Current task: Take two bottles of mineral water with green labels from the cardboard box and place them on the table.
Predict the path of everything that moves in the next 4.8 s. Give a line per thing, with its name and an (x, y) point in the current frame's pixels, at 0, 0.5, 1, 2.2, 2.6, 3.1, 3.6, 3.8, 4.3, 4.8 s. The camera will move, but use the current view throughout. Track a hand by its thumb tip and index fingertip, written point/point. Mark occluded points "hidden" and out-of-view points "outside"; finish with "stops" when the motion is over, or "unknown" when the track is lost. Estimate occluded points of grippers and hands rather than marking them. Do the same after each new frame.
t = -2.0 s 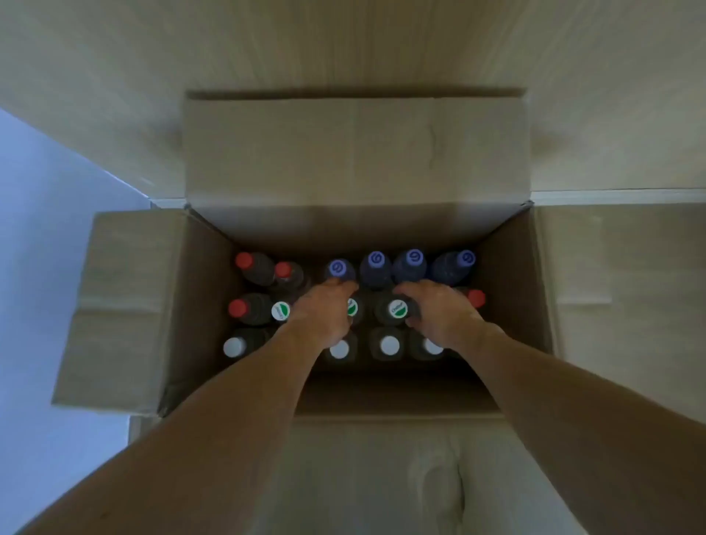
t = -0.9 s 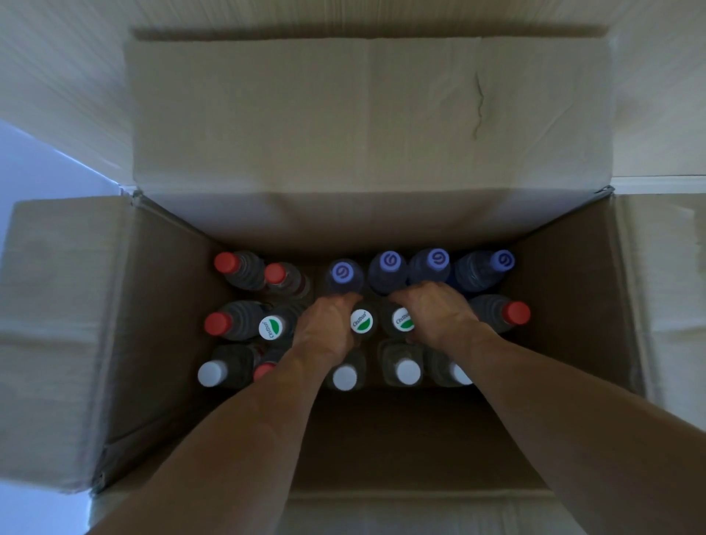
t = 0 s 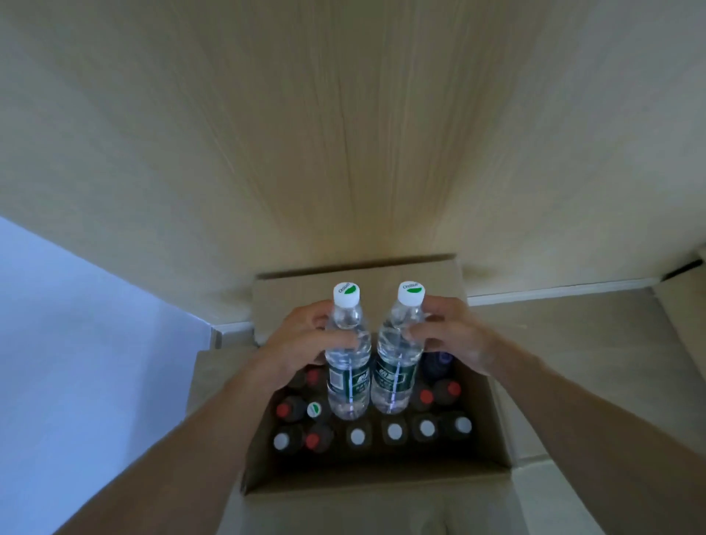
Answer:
green-label water bottle: (347, 362) (358, 270) (503, 180) hidden hidden hidden hidden hidden hidden hidden
green-label water bottle: (398, 355) (449, 276) (680, 222) hidden hidden hidden hidden hidden hidden hidden
left hand: (361, 347)/(358, 320) (348, 81)/(377, 200) outside/(556, 101) unknown
right hand: (402, 339)/(395, 321) (462, 179)/(452, 182) outside/(656, 42) unknown

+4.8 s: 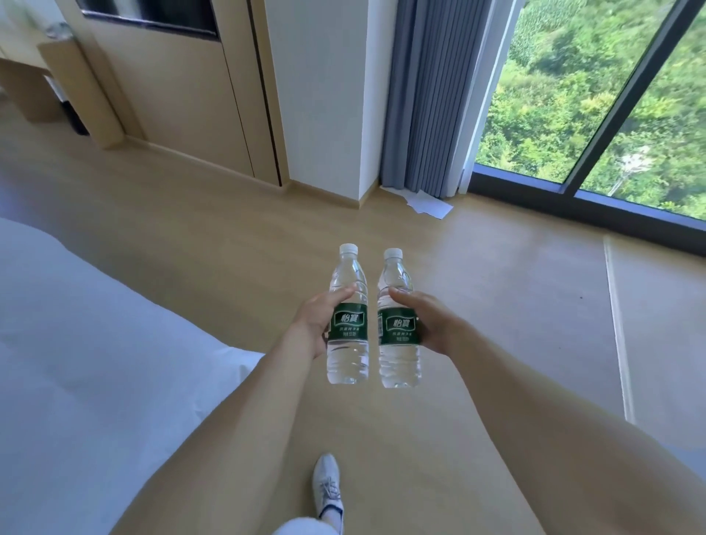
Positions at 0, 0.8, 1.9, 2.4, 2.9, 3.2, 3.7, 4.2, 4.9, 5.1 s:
green-label water bottle: (347, 318) (259, 190) (175, 125) (134, 109) (97, 86) (77, 79) (42, 72) (18, 67) outside outside
green-label water bottle: (397, 322) (294, 185) (197, 118) (157, 101) (115, 78) (101, 75) (65, 67) (39, 61) (11, 55) (4, 55)
left hand: (361, 291)/(362, 295) (262, 164)/(266, 179) (172, 104)/(172, 121) (129, 90)/(132, 104) (90, 69)/(97, 84) (70, 65)/(77, 76) (37, 57)/(44, 70) (10, 52)/(19, 65) outside outside
right hand: (385, 294)/(378, 300) (281, 166)/(285, 176) (183, 104)/(186, 115) (143, 88)/(145, 99) (101, 65)/(102, 77) (87, 63)/(88, 73) (50, 56)/(55, 66) (26, 51)/(29, 60) outside/(1, 55) outside

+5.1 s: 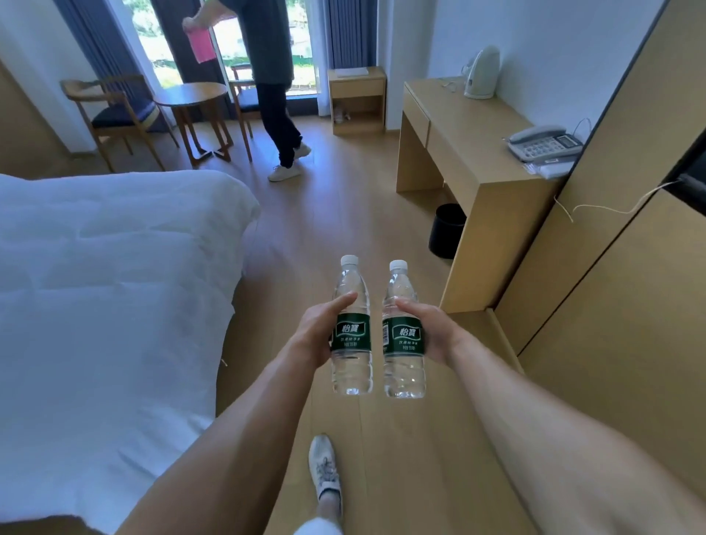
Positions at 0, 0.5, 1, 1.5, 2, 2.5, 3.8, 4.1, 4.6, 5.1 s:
green-label water bottle: (351, 329) (331, 219) (333, 167) (345, 128) (372, 107) (411, 86) (507, 79) stops
green-label water bottle: (403, 333) (368, 219) (362, 165) (370, 128) (391, 103) (428, 86) (513, 78) stops
left hand: (361, 298)/(356, 309) (340, 195)/(339, 207) (339, 145)/(339, 158) (349, 107)/(351, 120) (378, 89)/(377, 100) (416, 71)/(416, 78) (504, 76)/(514, 71) (508, 77)/(517, 73) stops
right hand: (390, 303)/(382, 312) (359, 195)/(355, 206) (358, 144)/(353, 153) (367, 110)/(362, 118) (389, 89)/(390, 98) (427, 73)/(438, 82) (507, 81)/(524, 75) (510, 83)/(528, 77) (512, 78)/(529, 76) (515, 75)/(529, 74)

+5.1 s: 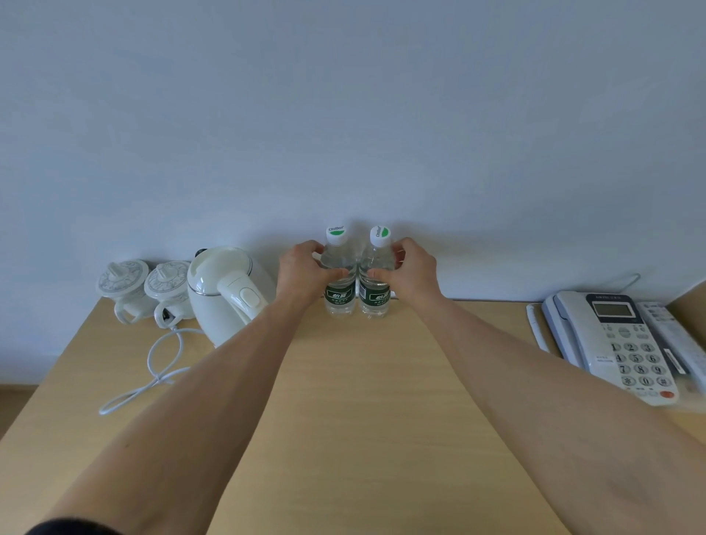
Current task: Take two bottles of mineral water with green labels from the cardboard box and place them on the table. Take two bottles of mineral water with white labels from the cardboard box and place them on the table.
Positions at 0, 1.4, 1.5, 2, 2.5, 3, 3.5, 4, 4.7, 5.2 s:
left hand: (345, 274)/(325, 256) (342, 270)/(321, 252) (342, 270)/(321, 252) (314, 240)/(310, 218) (427, 218)/(417, 203) (682, 363)/(674, 344) outside unknown
right hand: (368, 274)/(389, 252) (364, 270)/(385, 254) (364, 271)/(386, 254) (399, 259)/(407, 239) (483, 255)/(490, 245) outside unknown

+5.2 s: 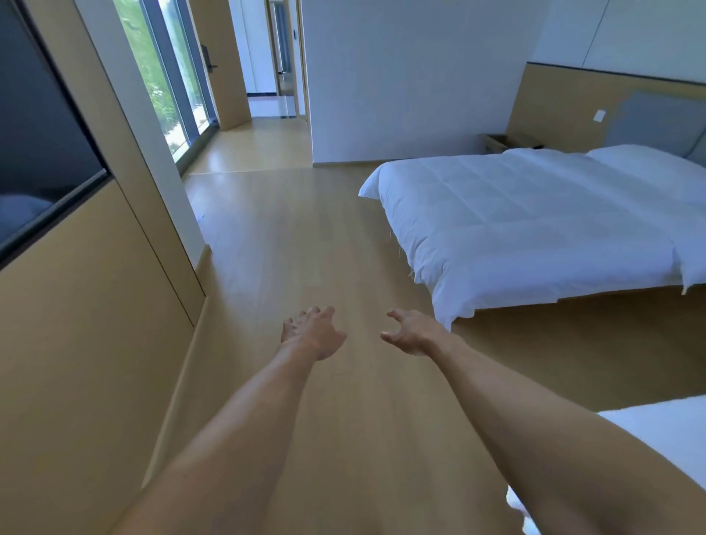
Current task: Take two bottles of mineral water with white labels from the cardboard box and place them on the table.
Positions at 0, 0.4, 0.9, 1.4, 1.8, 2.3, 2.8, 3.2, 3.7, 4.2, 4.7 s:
left hand: (343, 330)/(330, 312) (343, 261)/(332, 252) (324, 204)/(319, 201) (316, 178)/(312, 175) (309, 151)/(304, 149) (306, 134)/(301, 132) (310, 123)/(307, 123) (314, 121)/(314, 120) (316, 108)/(315, 107) (329, 102)/(330, 102) (351, 99)/(354, 100)
right hand: (382, 331)/(389, 310) (370, 263)/(375, 252) (348, 207)/(354, 201) (333, 178)/(339, 174) (326, 155)/(329, 153) (320, 144)/(322, 142) (322, 127)/(325, 127) (326, 122)/(331, 121) (327, 112)/(330, 113) (338, 107)/(341, 107) (357, 103)/(363, 103)

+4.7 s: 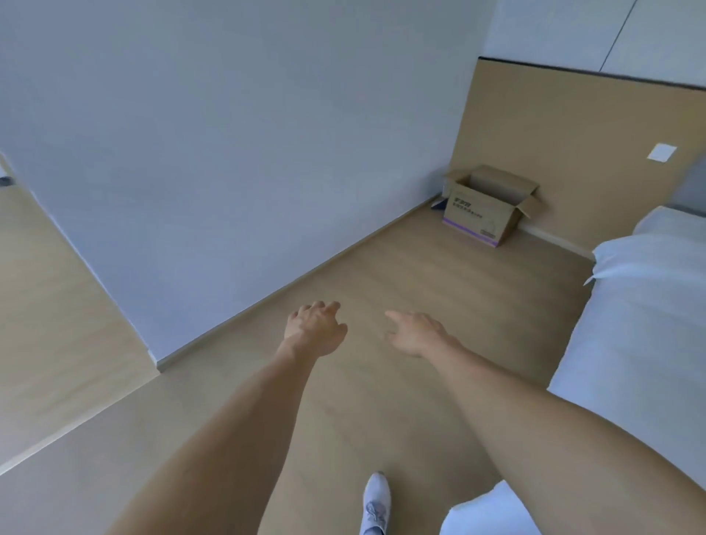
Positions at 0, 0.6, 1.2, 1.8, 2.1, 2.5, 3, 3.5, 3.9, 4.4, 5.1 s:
left hand: (343, 322)/(338, 302) (374, 219)/(371, 213) (426, 183)/(427, 180) (450, 156)/(452, 156) (453, 144)/(452, 145) (457, 134)/(456, 135) (482, 131)/(484, 130) (491, 136)/(492, 137) (496, 148)/(495, 149) (487, 177)/(487, 178) (478, 195)/(479, 197)
right hand: (383, 332)/(387, 311) (403, 234)/(408, 227) (443, 198)/(452, 196) (465, 164)/(473, 165) (463, 151)/(469, 153) (466, 141)/(471, 142) (492, 134)/(496, 138) (506, 142)/(513, 146) (510, 153)/(515, 158) (499, 184)/(502, 188) (494, 202)/(497, 205)

